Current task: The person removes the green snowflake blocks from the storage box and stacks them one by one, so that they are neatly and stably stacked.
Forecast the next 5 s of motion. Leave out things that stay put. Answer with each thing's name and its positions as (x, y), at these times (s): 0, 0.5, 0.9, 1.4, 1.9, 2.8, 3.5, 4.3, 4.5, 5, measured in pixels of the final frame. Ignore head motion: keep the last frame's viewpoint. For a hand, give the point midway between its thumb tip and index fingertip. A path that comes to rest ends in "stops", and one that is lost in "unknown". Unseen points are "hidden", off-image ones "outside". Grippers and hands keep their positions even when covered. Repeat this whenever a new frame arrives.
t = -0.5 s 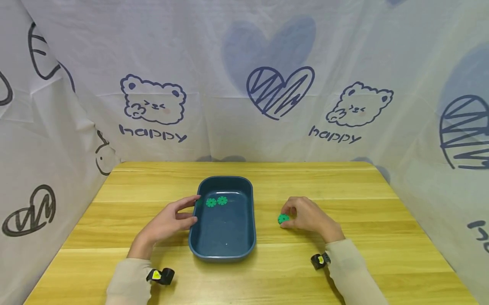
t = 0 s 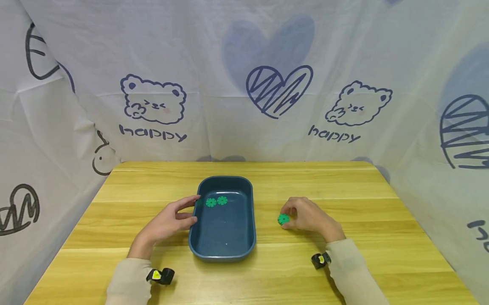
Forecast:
right hand: (278, 218) (280, 218) (279, 218) (279, 218) (277, 211) (242, 196) (227, 197) (221, 199) (222, 200) (221, 204)

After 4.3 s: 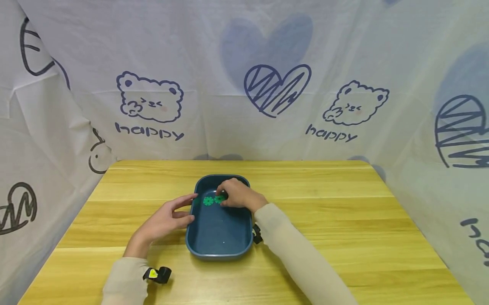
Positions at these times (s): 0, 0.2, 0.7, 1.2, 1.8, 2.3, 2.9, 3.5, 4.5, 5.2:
green snowflake block: (219, 199) (219, 199) (221, 204) (222, 209) (222, 210) (222, 210) (234, 202) (259, 202) (279, 209) (281, 214)
right hand: (218, 198) (219, 199) (218, 203) (219, 208) (218, 210) (218, 210) (230, 204) (252, 203) (271, 207) (274, 212)

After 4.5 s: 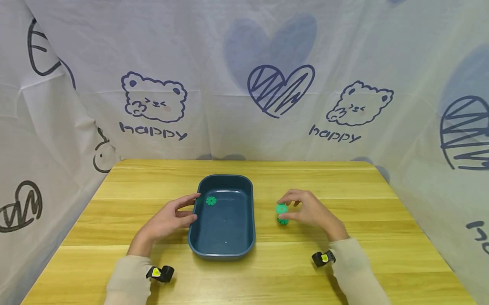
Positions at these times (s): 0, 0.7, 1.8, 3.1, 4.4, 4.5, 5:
green snowflake block: (282, 209) (284, 214) (283, 215) (283, 217) (282, 219) hidden hidden
right hand: (274, 208) (277, 212) (276, 214) (276, 215) (231, 197) (226, 197) (214, 199)

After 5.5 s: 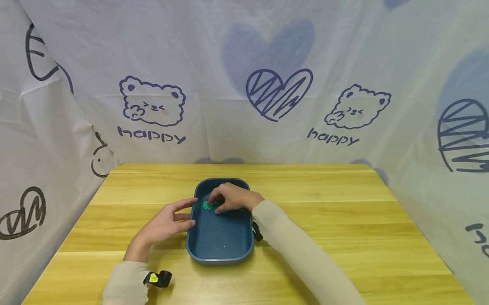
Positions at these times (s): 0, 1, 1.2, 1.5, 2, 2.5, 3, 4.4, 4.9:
green snowflake block: (208, 205) (216, 213) (215, 213) (216, 214) (217, 214) (219, 216) (219, 221) (225, 210) (248, 206)
right hand: (212, 205) (214, 211) (213, 210) (215, 211) (216, 211) (219, 212) (218, 217) (227, 207) (248, 206)

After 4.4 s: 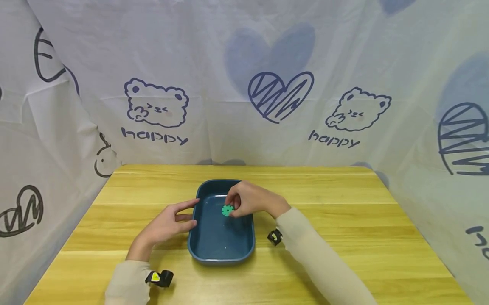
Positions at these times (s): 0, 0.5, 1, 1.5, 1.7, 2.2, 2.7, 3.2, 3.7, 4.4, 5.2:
green snowflake block: (227, 210) (250, 206) (275, 212) (284, 216) (285, 218) stops
right hand: (228, 208) (250, 206) (273, 212) (280, 216) stops

